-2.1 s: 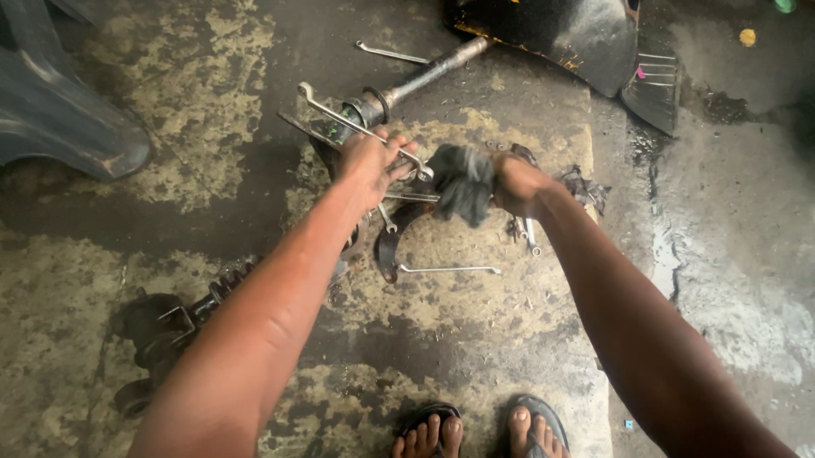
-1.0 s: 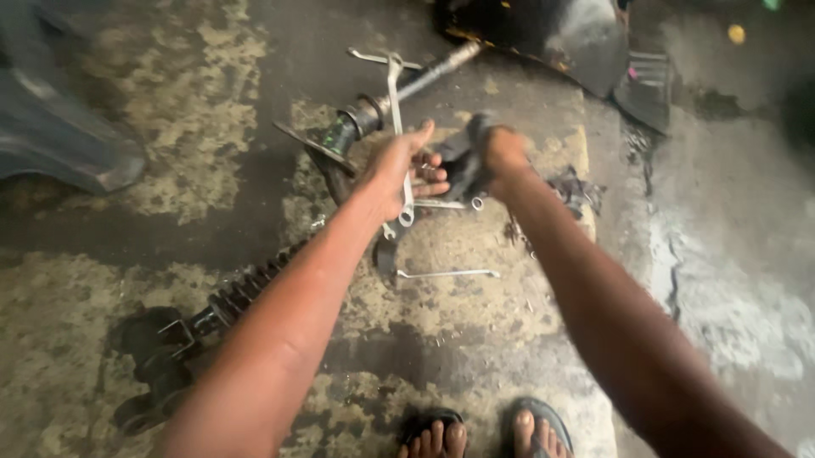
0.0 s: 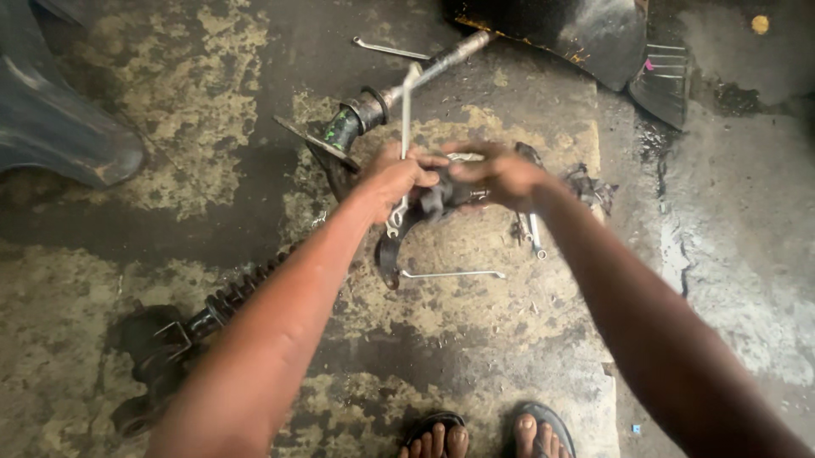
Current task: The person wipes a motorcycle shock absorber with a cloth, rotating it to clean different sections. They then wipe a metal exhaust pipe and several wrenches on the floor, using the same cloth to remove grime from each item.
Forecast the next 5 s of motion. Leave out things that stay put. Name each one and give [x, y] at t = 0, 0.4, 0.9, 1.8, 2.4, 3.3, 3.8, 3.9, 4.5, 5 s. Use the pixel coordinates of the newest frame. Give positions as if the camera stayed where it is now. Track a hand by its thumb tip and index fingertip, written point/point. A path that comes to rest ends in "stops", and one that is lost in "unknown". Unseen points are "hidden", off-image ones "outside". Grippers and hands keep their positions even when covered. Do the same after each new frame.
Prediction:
long silver offset ring wrench: [405, 146] [403, 156] [409, 179] [408, 162] [410, 173] [397, 181] [403, 169] [398, 169] [367, 178] [367, 174]
dark grey wiping cloth: [441, 193] [444, 140] [431, 187] [441, 170] [431, 179] [462, 138] [447, 166] [445, 168] [441, 161] [458, 168]
left hand: [428, 179]/[419, 168] [427, 183]/[435, 170] [432, 200]/[424, 201] [367, 119]/[442, 172] [370, 121]/[420, 187] [409, 178]/[412, 209] [410, 175]/[400, 197] [401, 174]/[393, 189] [393, 169]/[369, 190] [387, 169]/[366, 192]
right hand: [459, 172]/[448, 157] [458, 137]/[453, 105] [412, 164]/[427, 153] [442, 128]/[438, 133] [420, 163]/[417, 161] [482, 126]/[476, 90] [465, 112]/[460, 114] [465, 112]/[462, 115] [440, 149]/[433, 132] [473, 123]/[459, 129]

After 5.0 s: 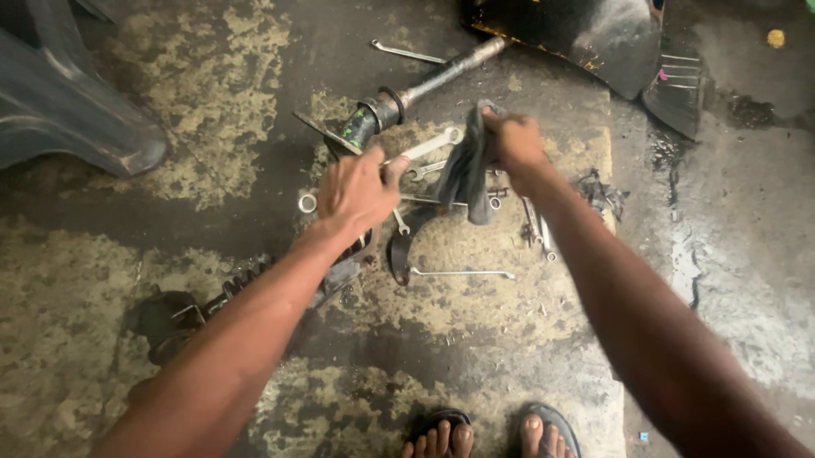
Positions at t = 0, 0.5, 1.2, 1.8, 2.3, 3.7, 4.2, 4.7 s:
long silver offset ring wrench: [381, 167] [395, 154] [406, 152] [416, 175] [420, 178] [398, 174] [387, 173] [337, 128]
dark grey wiping cloth: [470, 165] [444, 197] [448, 202] [455, 186] [455, 190] [449, 196] [454, 146] [477, 204]
left hand: [401, 162]/[379, 184] [432, 160]/[425, 167] [429, 182]/[421, 178] [422, 159]/[407, 174] [428, 154]/[424, 174] [421, 169]/[399, 182] [411, 166]/[387, 195] [328, 98]/[347, 135]
right hand: [486, 121]/[472, 127] [449, 181]/[443, 165] [438, 156]/[436, 161] [460, 114]/[470, 113] [459, 123]/[460, 111] [460, 134]/[460, 143] [464, 109]/[479, 90] [499, 185]/[475, 175]

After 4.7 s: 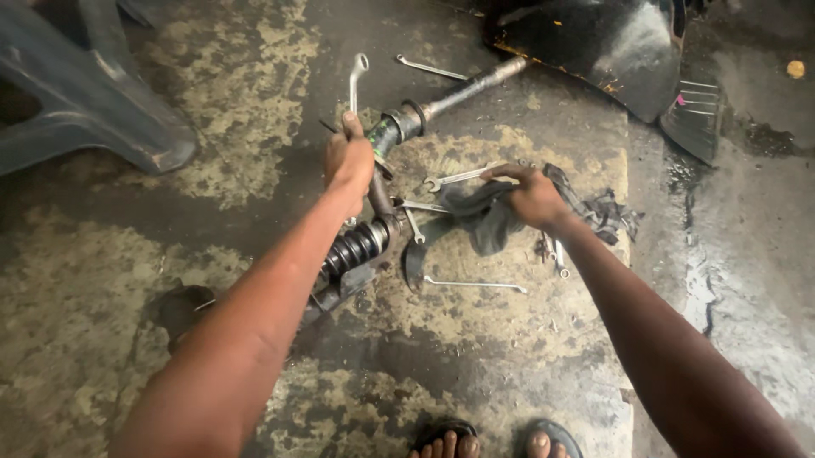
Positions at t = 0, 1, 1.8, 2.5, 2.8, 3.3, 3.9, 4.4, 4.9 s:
long silver offset ring wrench: [353, 137] [378, 136] [369, 135] [363, 138] [365, 137] [361, 131] [379, 128] [364, 131] [414, 134]
dark grey wiping cloth: [485, 214] [488, 228] [462, 228] [450, 229] [458, 228] [442, 221] [420, 193] [505, 184] [435, 163]
left hand: [346, 109]/[362, 144] [367, 117]/[392, 135] [352, 114]/[372, 128] [344, 127]/[366, 137] [344, 124]/[371, 132] [357, 118]/[370, 126] [374, 116]/[383, 124] [358, 115]/[363, 119] [414, 120]/[436, 136]
right hand: [507, 195]/[483, 185] [451, 185]/[448, 182] [436, 200]/[424, 190] [438, 193]/[428, 189] [437, 191]/[426, 172] [440, 166]/[433, 165] [429, 205]/[432, 143] [548, 153]/[541, 136] [411, 154]/[437, 131]

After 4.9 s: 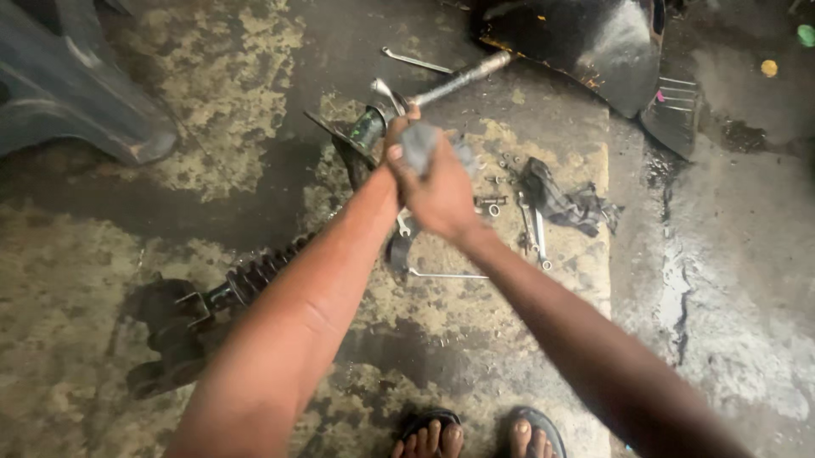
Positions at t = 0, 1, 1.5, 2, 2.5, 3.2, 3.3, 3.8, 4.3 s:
long silver offset ring wrench: [410, 127] [407, 178] [432, 187] [451, 218] [450, 230] [446, 254] [447, 245] [390, 141] [445, 180]
dark grey wiping cloth: [433, 150] [505, 217] [529, 217] stops
left hand: [409, 113]/[431, 130] [413, 149]/[429, 182] [414, 184]/[412, 183] [394, 196]/[396, 187] [394, 201]/[397, 201] [390, 208]/[387, 210] [391, 209]/[391, 207] [394, 228]/[386, 221] [403, 226]/[394, 207]
right hand: [406, 147]/[433, 125] [509, 181]/[522, 162] [455, 212]/[430, 180] [461, 240]/[444, 225] [459, 234]/[451, 221] [445, 256]/[433, 235] [445, 247]/[426, 228] [385, 157]/[391, 163] [424, 190]/[425, 192]

